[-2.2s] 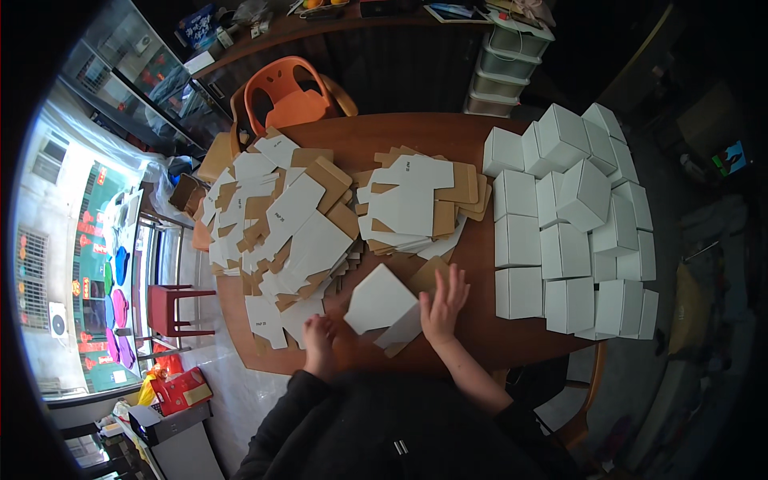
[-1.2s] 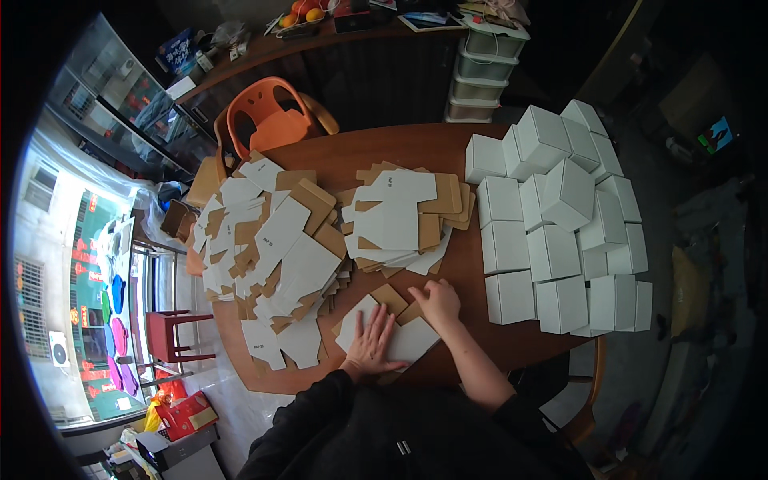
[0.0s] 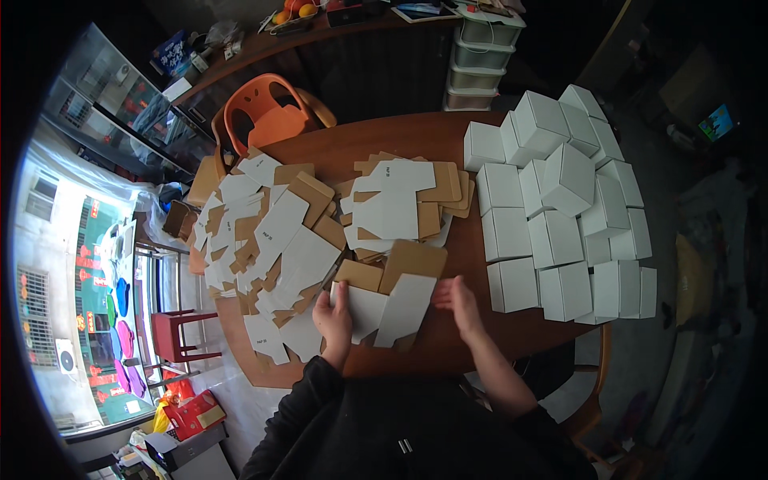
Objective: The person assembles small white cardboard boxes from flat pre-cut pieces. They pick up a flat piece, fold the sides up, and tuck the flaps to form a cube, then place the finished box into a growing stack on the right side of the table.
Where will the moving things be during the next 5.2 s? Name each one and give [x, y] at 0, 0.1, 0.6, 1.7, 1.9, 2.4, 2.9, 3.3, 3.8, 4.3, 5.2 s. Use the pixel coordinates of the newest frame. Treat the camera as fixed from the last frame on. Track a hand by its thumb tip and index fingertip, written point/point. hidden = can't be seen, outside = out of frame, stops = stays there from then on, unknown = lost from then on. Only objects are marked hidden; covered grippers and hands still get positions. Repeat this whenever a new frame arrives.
white cardboard box: [386, 305] [394, 306] [393, 310] [357, 313] [365, 318] [379, 306] [388, 316] [387, 320] [375, 316] [378, 317] [380, 328]
left hand: [342, 283]/[344, 298] [344, 287]/[353, 300] [346, 295]/[364, 306] [333, 308]/[367, 303] [333, 307]/[367, 304] [355, 315]/[364, 312] [364, 322]/[371, 320] [358, 324]/[363, 321] [331, 315]/[343, 313] [324, 310]/[350, 310] [363, 324]/[377, 311]
right hand: [458, 274]/[438, 287] [449, 286]/[431, 300] [440, 287]/[427, 304] [411, 310]/[413, 302] [417, 298]/[423, 299] [437, 288]/[433, 295] [429, 298]/[436, 307] [429, 299]/[427, 307] [432, 297]/[413, 295] [432, 301]/[408, 304] [409, 318]/[416, 289]

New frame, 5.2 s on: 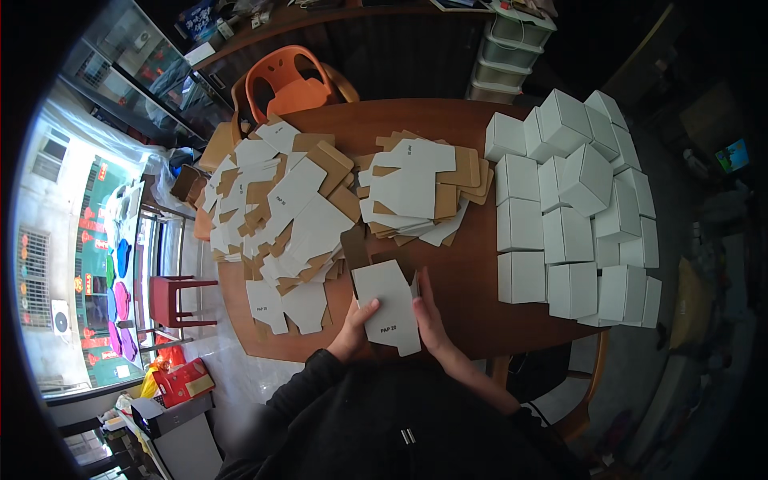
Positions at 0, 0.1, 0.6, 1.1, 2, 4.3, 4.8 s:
white cardboard box: [386, 305] [384, 307] [382, 309] [398, 288] [390, 288] [416, 300] [418, 300]
left hand: [371, 298]/[384, 288] [369, 302]/[382, 291] [368, 306]/[379, 288] [365, 292]/[364, 268] [349, 291]/[360, 266] [382, 292]/[371, 279] [385, 294]/[371, 278]
right hand: [418, 297]/[427, 270] [411, 305]/[423, 272] [404, 315]/[421, 272] [379, 327]/[440, 286] [424, 292]/[424, 272] unknown

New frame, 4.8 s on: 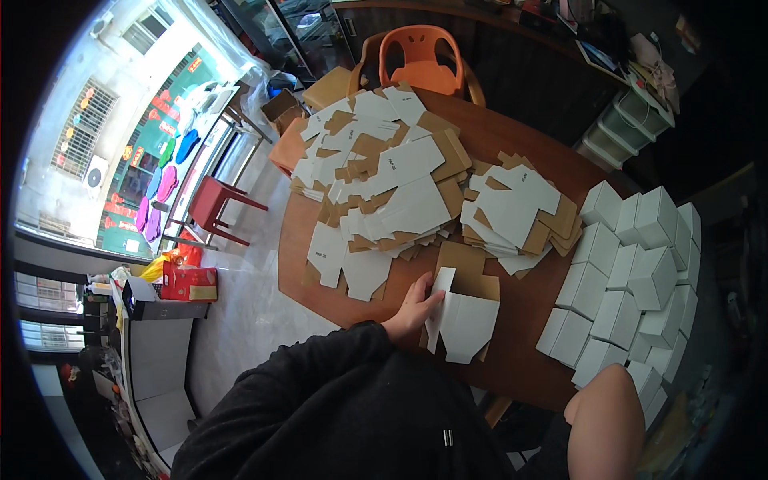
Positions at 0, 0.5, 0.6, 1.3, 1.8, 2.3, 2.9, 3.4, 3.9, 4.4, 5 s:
white cardboard box: [464, 314] [462, 317] [463, 320] [457, 313] [454, 317] [453, 320] [449, 320] [446, 325] [444, 327] [446, 318] [441, 319]
left hand: [440, 295]/[431, 274] [452, 311]/[437, 267] [453, 315]/[439, 270] [440, 301]/[444, 272] [439, 300]/[444, 282] [437, 301]/[442, 288] [435, 301]/[439, 288] [433, 296]/[436, 298] [434, 297]/[437, 302] [424, 286]/[437, 278] [423, 290]/[431, 290]

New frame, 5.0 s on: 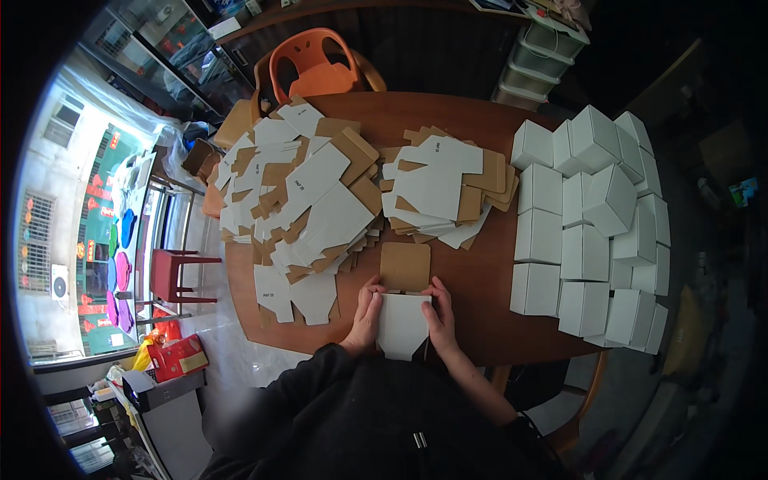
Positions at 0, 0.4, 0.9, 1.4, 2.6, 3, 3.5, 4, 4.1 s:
white cardboard box: [403, 316] [402, 320] [402, 321] [403, 318] [399, 330] [400, 331] [400, 331] [401, 325] [403, 323]
left hand: [375, 294]/[384, 291] [373, 292]/[386, 295] [371, 288]/[378, 282] [374, 280]/[388, 287] [386, 300]/[387, 304] [388, 297]/[386, 304] [388, 295]/[388, 303] [396, 307]/[382, 278] [402, 316]/[382, 280]
right hand: [423, 303]/[424, 292] [422, 306]/[421, 298] [425, 296]/[427, 283] [429, 290]/[420, 289] [416, 304]/[408, 303] [416, 304]/[411, 305] [416, 304]/[411, 305] [412, 304]/[411, 298] [414, 297]/[413, 292]

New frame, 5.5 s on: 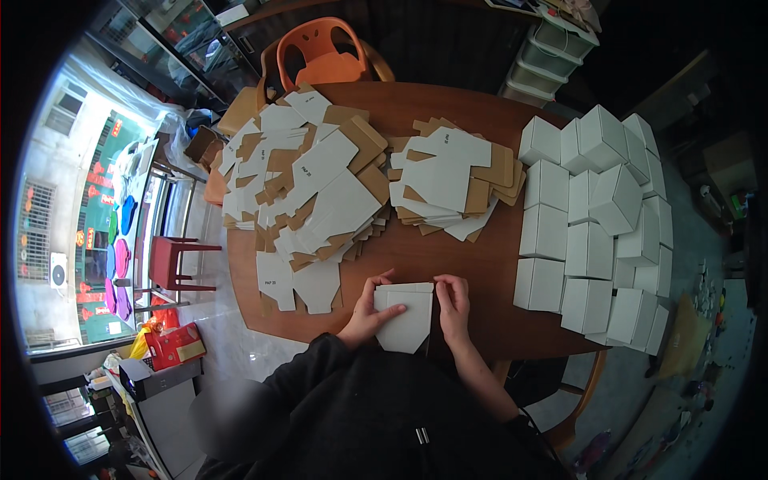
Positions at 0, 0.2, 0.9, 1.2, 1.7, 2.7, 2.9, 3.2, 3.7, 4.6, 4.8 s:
white cardboard box: [404, 316] [405, 317] [404, 320] [404, 322] [399, 309] [396, 305] [396, 303] [394, 308] [386, 303] stops
left hand: [403, 308]/[391, 285] [404, 307]/[392, 285] [405, 309]/[389, 291] [404, 311]/[389, 293] [368, 294]/[374, 271] [385, 336]/[362, 267] [386, 325]/[361, 264] [388, 316]/[367, 268] [370, 295]/[357, 271] [362, 299]/[357, 293] [361, 293]/[359, 287]
right hand: [440, 283]/[438, 280] [437, 289]/[437, 284] [433, 291]/[434, 291] [436, 293]/[433, 294] [438, 315]/[442, 286] [415, 340]/[417, 293] [400, 336]/[408, 293] [394, 325]/[398, 295] [396, 296]/[403, 270] [416, 291]/[410, 275] [409, 298]/[410, 276]

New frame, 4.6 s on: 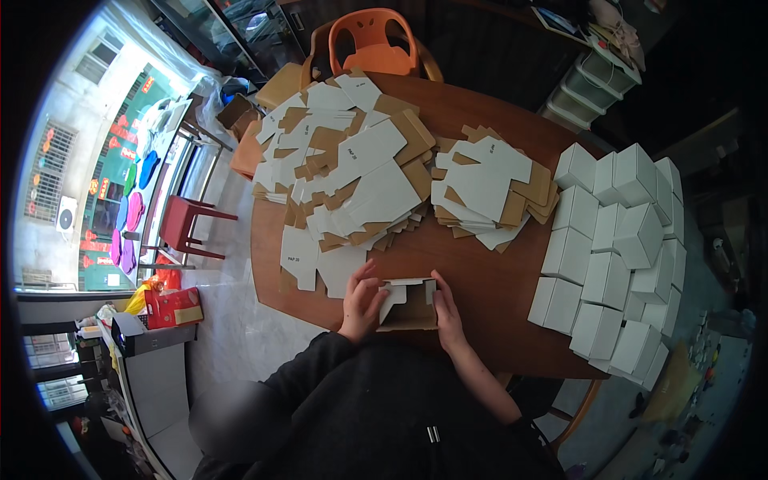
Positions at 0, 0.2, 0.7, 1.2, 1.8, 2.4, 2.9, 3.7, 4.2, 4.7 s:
white cardboard box: [407, 304] [404, 303] [404, 301] [404, 302] [406, 300] [405, 301] [405, 301] [404, 300] [404, 301] [416, 318]
left hand: [384, 290]/[381, 284] [384, 285]/[383, 279] [382, 283]/[382, 272] [371, 286]/[367, 271] [384, 314]/[381, 296] [388, 307]/[375, 270] [388, 307]/[390, 279] [383, 313]/[394, 301] [370, 300]/[371, 289] [396, 323]/[392, 299]
right hand: [439, 292]/[434, 274] [431, 297]/[434, 275] [425, 296]/[434, 271] [447, 300]/[458, 278] [423, 320]/[433, 306] [424, 314]/[440, 283] [423, 312]/[427, 287] [425, 316]/[416, 303] [414, 296]/[424, 279] [418, 310]/[431, 264]

